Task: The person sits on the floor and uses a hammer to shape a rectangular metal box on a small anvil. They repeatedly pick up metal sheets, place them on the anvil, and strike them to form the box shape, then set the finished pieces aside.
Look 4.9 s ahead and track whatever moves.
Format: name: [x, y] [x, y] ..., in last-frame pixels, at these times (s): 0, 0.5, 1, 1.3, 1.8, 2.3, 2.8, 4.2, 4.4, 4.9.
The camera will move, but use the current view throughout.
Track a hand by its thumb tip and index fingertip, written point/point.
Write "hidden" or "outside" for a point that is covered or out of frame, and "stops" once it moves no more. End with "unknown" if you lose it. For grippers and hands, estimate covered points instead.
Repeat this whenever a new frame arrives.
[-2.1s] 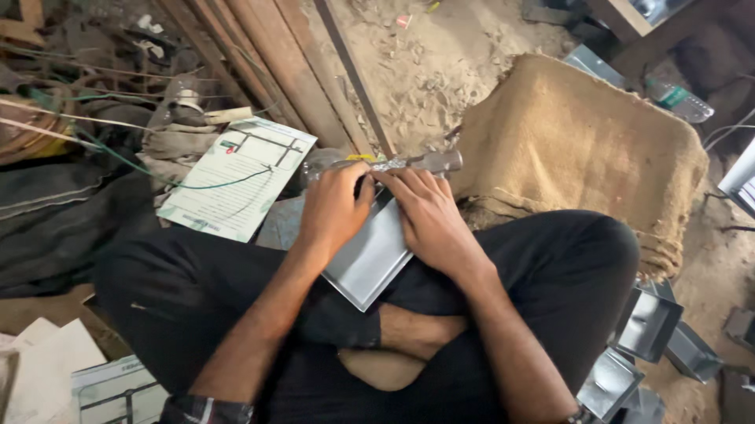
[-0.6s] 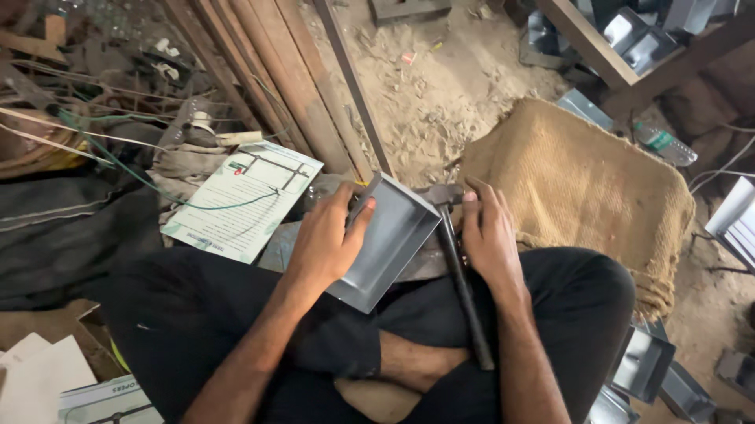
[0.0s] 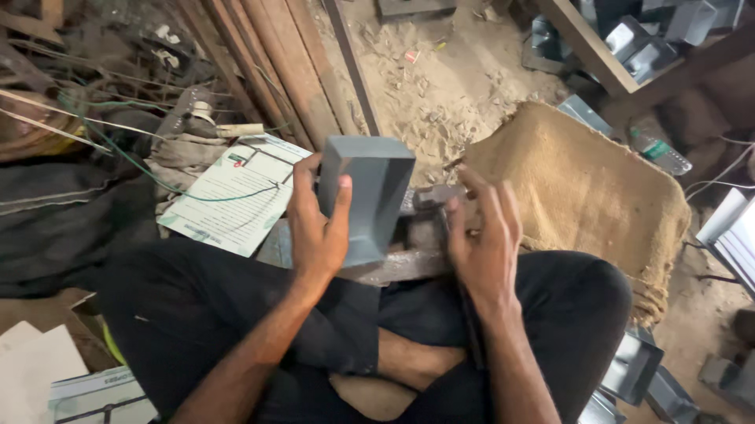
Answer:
rectangular sheet-metal box: [363, 198] [390, 207] [380, 195] [374, 194] [370, 193] [384, 180] [394, 182] [389, 170] [390, 177] [387, 177]
steel hammer with dark handle: [457, 253] [457, 253] [468, 247] [487, 237] [455, 224] [482, 246] [463, 221] [454, 220] [451, 216] [446, 209]
left hand: [346, 179]/[329, 160] [374, 196]/[412, 196] [398, 230]/[372, 151] [390, 225]/[369, 153] [384, 227]/[363, 154] [403, 214]/[353, 137] [412, 234]/[360, 143] [406, 223]/[354, 135] [404, 224]/[355, 142] [403, 226]/[354, 142]
right hand: [454, 198]/[466, 170] [437, 222]/[433, 217] [451, 239]/[473, 209] [477, 213]/[490, 192] [438, 216]/[456, 207] [458, 220]/[453, 232] [444, 201]/[437, 209] [437, 187]/[442, 192] [429, 185]/[443, 194] [423, 180]/[427, 186]

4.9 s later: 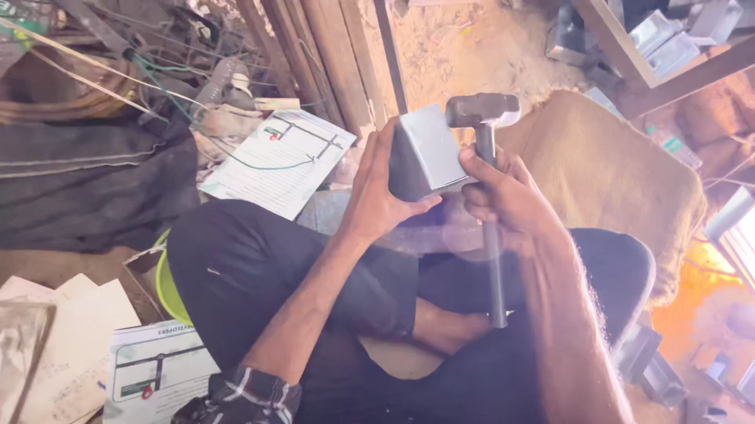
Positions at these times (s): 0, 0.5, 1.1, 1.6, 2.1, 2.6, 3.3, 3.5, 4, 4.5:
rectangular sheet-metal box: [426, 153] [437, 170] [435, 171] [435, 172] [439, 173] [434, 168] [432, 177] [428, 170] [431, 171] [435, 169]
steel hammer with dark handle: [488, 185] [493, 204] [530, 234] [526, 242] [504, 226] [498, 209] [495, 222] [487, 220] [488, 224] [499, 215]
left hand: [438, 203]/[396, 117] [463, 218]/[464, 141] [459, 204]/[462, 156] [460, 206]/[462, 162] [457, 216]/[465, 153] [457, 211]/[458, 139] [451, 219]/[460, 174] [448, 213]/[455, 165] [448, 213]/[457, 167] [452, 216]/[461, 167]
right hand: [466, 156]/[469, 162] [473, 171]/[478, 180] [523, 224]/[512, 234] [516, 229]/[505, 238] [506, 206]/[481, 192] [472, 183]/[470, 179] [463, 190]/[471, 188] [467, 181]/[461, 189] [474, 192]/[471, 208] [476, 185]/[479, 195]

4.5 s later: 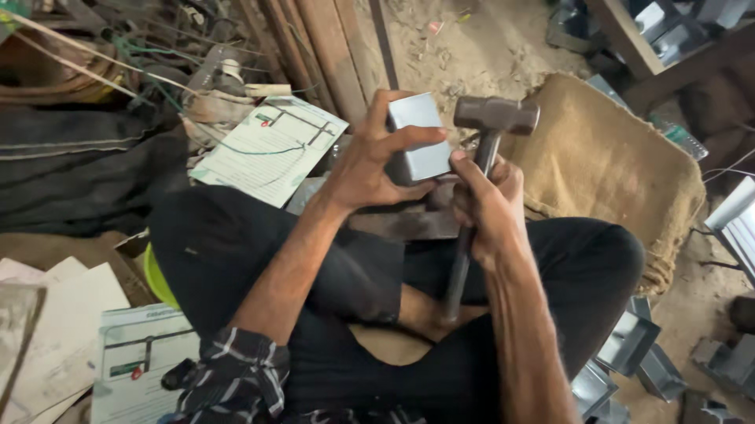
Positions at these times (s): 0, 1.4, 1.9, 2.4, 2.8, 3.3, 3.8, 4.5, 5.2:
rectangular sheet-metal box: [416, 139] [414, 143] [415, 149] [417, 150] [414, 142] [404, 215] [407, 219] [404, 216] [400, 217]
steel hammer with dark handle: [480, 186] [487, 198] [528, 203] [595, 161] [550, 185] [526, 226] [498, 194] [508, 170] [470, 171]
left hand: [434, 188]/[442, 136] [432, 185]/[436, 138] [434, 197]/[401, 102] [435, 197]/[402, 105] [435, 188]/[390, 93] [416, 189]/[379, 164] [422, 191]/[400, 173] [419, 188]/[398, 170] [414, 189]/[394, 171]
right hand: [458, 155]/[461, 166] [493, 187]/[475, 199] [528, 208]/[534, 201] [595, 159]/[569, 182] [553, 175]/[535, 197] [499, 209]/[522, 197] [473, 191]/[497, 179] [490, 167]/[510, 154] [455, 169]/[478, 155]

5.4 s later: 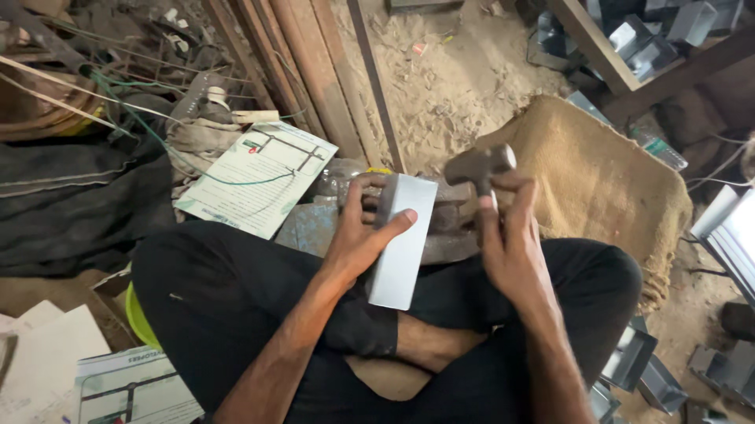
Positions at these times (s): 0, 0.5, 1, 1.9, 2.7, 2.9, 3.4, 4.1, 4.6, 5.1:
rectangular sheet-metal box: [401, 241] [392, 223] [392, 228] [377, 207] [380, 207] [385, 214] [389, 217] [403, 227] [407, 234] [424, 262]
steel hammer with dark handle: [492, 212] [464, 236] [463, 249] stops
left hand: [412, 217]/[385, 181] [367, 231]/[379, 165] [332, 202]/[405, 174] [325, 183]/[364, 169] [333, 181]/[364, 168] [338, 183]/[379, 176] [343, 186]/[385, 182] [352, 195]/[388, 154] [352, 198]/[396, 151] [406, 214]/[436, 200]
right hand: [487, 209]/[504, 189] [460, 225]/[478, 204] [476, 214]/[497, 243] [489, 221]/[501, 207] [496, 233]/[500, 197] [443, 233]/[489, 177] [439, 250]/[468, 185] [444, 238]/[468, 188] [442, 241]/[468, 189] [473, 224]/[482, 197]

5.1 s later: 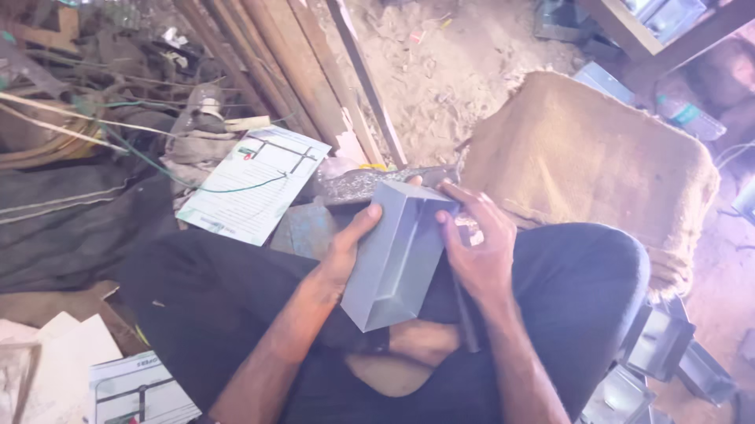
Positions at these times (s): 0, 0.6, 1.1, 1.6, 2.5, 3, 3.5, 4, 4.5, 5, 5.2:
rectangular sheet-metal box: [395, 256] [404, 256] [376, 220] [338, 186] [610, 133] [662, 313] [671, 333] [671, 333] [671, 333] [676, 345] [670, 349]
rectangular sheet-metal box: hidden hidden hidden hidden hidden hidden [559, 299] [701, 271] stops
left hand: [373, 209]/[409, 192] [404, 218]/[423, 202] [374, 233]/[346, 153] [378, 230]/[337, 177] unknown
right hand: [441, 214]/[447, 185] [462, 207]/[456, 192] [434, 213]/[452, 173] [427, 225]/[447, 184] [597, 241]/[606, 220] [639, 304]/[635, 306] [586, 311]/[594, 312] [733, 288]/[753, 302] [607, 325]/[601, 328] [624, 346]/[619, 350] [630, 372]/[623, 375]

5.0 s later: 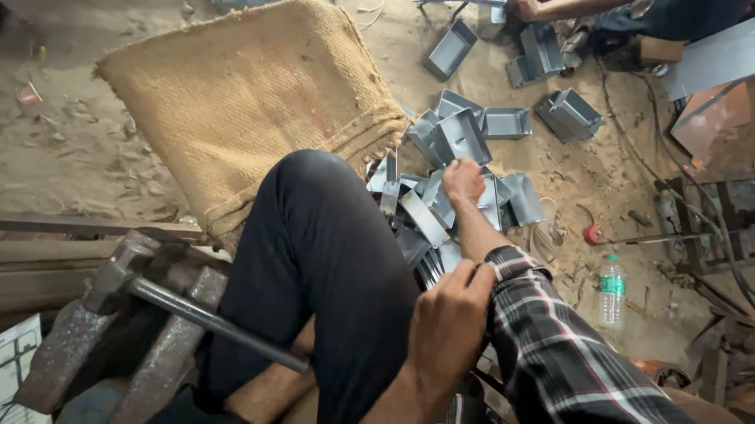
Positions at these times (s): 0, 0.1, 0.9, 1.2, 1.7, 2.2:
rectangular sheet-metal box: [461, 140] [464, 144] [270, 290] stops
left hand: [479, 293]/[484, 286] [490, 325]/[496, 312] [113, 232]/[125, 241] outside outside/[1, 263] outside
right hand: [454, 160]/[457, 164] [477, 169]/[478, 173] [455, 116]/[444, 113] outside outside outside

